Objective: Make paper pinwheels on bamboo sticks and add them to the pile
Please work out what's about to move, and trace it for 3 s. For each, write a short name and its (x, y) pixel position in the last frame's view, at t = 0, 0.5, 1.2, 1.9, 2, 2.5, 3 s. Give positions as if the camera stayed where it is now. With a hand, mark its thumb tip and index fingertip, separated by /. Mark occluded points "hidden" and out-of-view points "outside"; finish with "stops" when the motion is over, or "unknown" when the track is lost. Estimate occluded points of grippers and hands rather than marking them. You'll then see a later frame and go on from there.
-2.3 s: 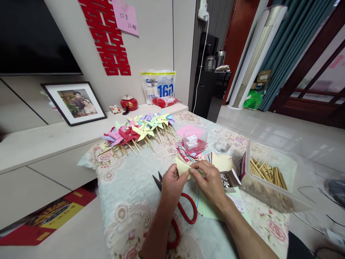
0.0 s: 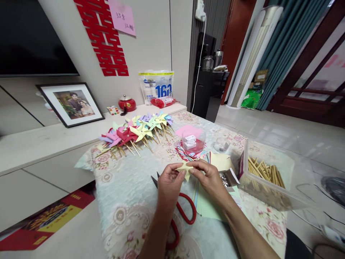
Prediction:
pale yellow paper square: (185, 170) (185, 170) (184, 171) (185, 172) (184, 172) (165, 165) (166, 165)
red-handled scissors: (176, 204) (176, 204) (176, 204) (176, 204) (176, 204) (176, 204) (170, 211)
left hand: (185, 170)/(182, 165) (185, 170)/(181, 165) (185, 170)/(182, 171) (189, 172)/(187, 171) (190, 173)/(188, 171) (169, 165)/(164, 172) (166, 166)/(163, 169)
right hand: (190, 169)/(187, 166) (191, 168)/(187, 167) (191, 168)/(188, 169) (191, 168)/(189, 164) (191, 169)/(189, 162) (183, 186)/(181, 189) (182, 205)/(178, 203)

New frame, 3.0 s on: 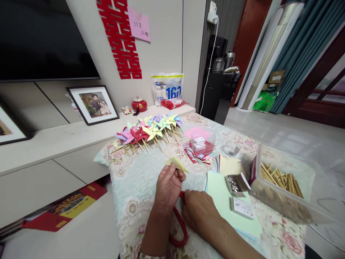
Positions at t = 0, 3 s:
pale yellow paper square: (177, 164) (183, 172)
left hand: (178, 165)/(174, 168) (183, 172)/(182, 169)

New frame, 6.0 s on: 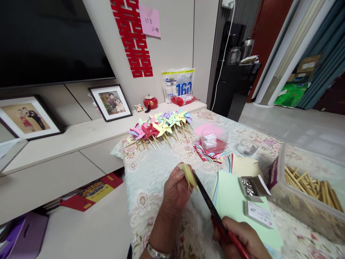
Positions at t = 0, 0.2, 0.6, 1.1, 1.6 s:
pale yellow paper square: (189, 176) (196, 168) (200, 167) (210, 169) (208, 185)
red-handled scissors: hidden (248, 210) (237, 174) (230, 164) (221, 176)
left hand: (186, 171)/(184, 174) (192, 167)/(191, 169) (196, 172)/(200, 169) (196, 170)/(197, 162) (206, 174)/(202, 179)

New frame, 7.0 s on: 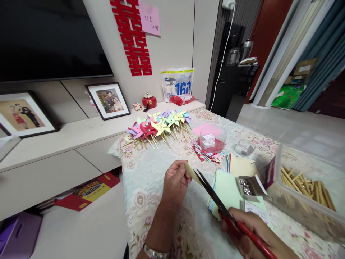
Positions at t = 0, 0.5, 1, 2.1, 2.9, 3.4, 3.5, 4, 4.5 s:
pale yellow paper square: (192, 173) (192, 173) (193, 172) (192, 162) (204, 167) (203, 169) (203, 169) (200, 171) (198, 173)
red-handled scissors: hidden (228, 216) (229, 212) (196, 223) stops
left hand: (187, 164)/(187, 164) (187, 164)/(186, 164) (187, 164)/(186, 164) (185, 164)/(183, 160) (200, 171)/(197, 160) (205, 175)/(199, 160) (205, 175)/(200, 160) (201, 172)/(201, 166) (196, 171)/(195, 164)

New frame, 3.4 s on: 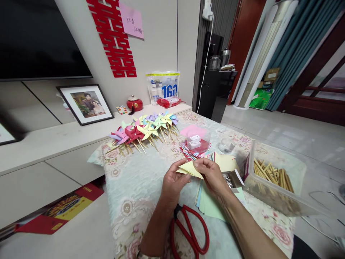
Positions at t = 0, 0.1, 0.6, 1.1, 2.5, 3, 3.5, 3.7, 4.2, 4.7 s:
left hand: (191, 174)/(186, 160) (191, 174)/(186, 161) (188, 171)/(187, 166) (183, 171)/(182, 165) (185, 171)/(183, 164) (185, 171)/(184, 164) (185, 171)/(183, 164) (186, 171)/(184, 164) (189, 173)/(184, 164) (182, 169)/(179, 169)
right hand: (193, 164)/(194, 165) (192, 164)/(194, 166) (192, 163)/(191, 166) (187, 172)/(187, 163) (193, 167)/(189, 167) (194, 167)/(190, 166) (194, 166)/(189, 165) stops

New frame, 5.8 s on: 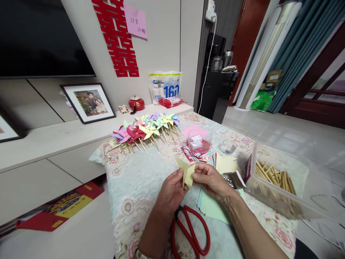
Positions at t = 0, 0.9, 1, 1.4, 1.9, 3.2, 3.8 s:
left hand: (185, 169)/(187, 170) (191, 170)/(188, 160) (189, 169)/(186, 161) (192, 173)/(189, 166) (192, 173)/(191, 168) (172, 162)/(195, 172) (188, 174)/(191, 167)
right hand: (191, 176)/(189, 173) (192, 168)/(193, 160) (190, 169)/(192, 162) (194, 168)/(192, 165) (194, 169)/(194, 166) (199, 168)/(200, 167) (198, 174)/(201, 181)

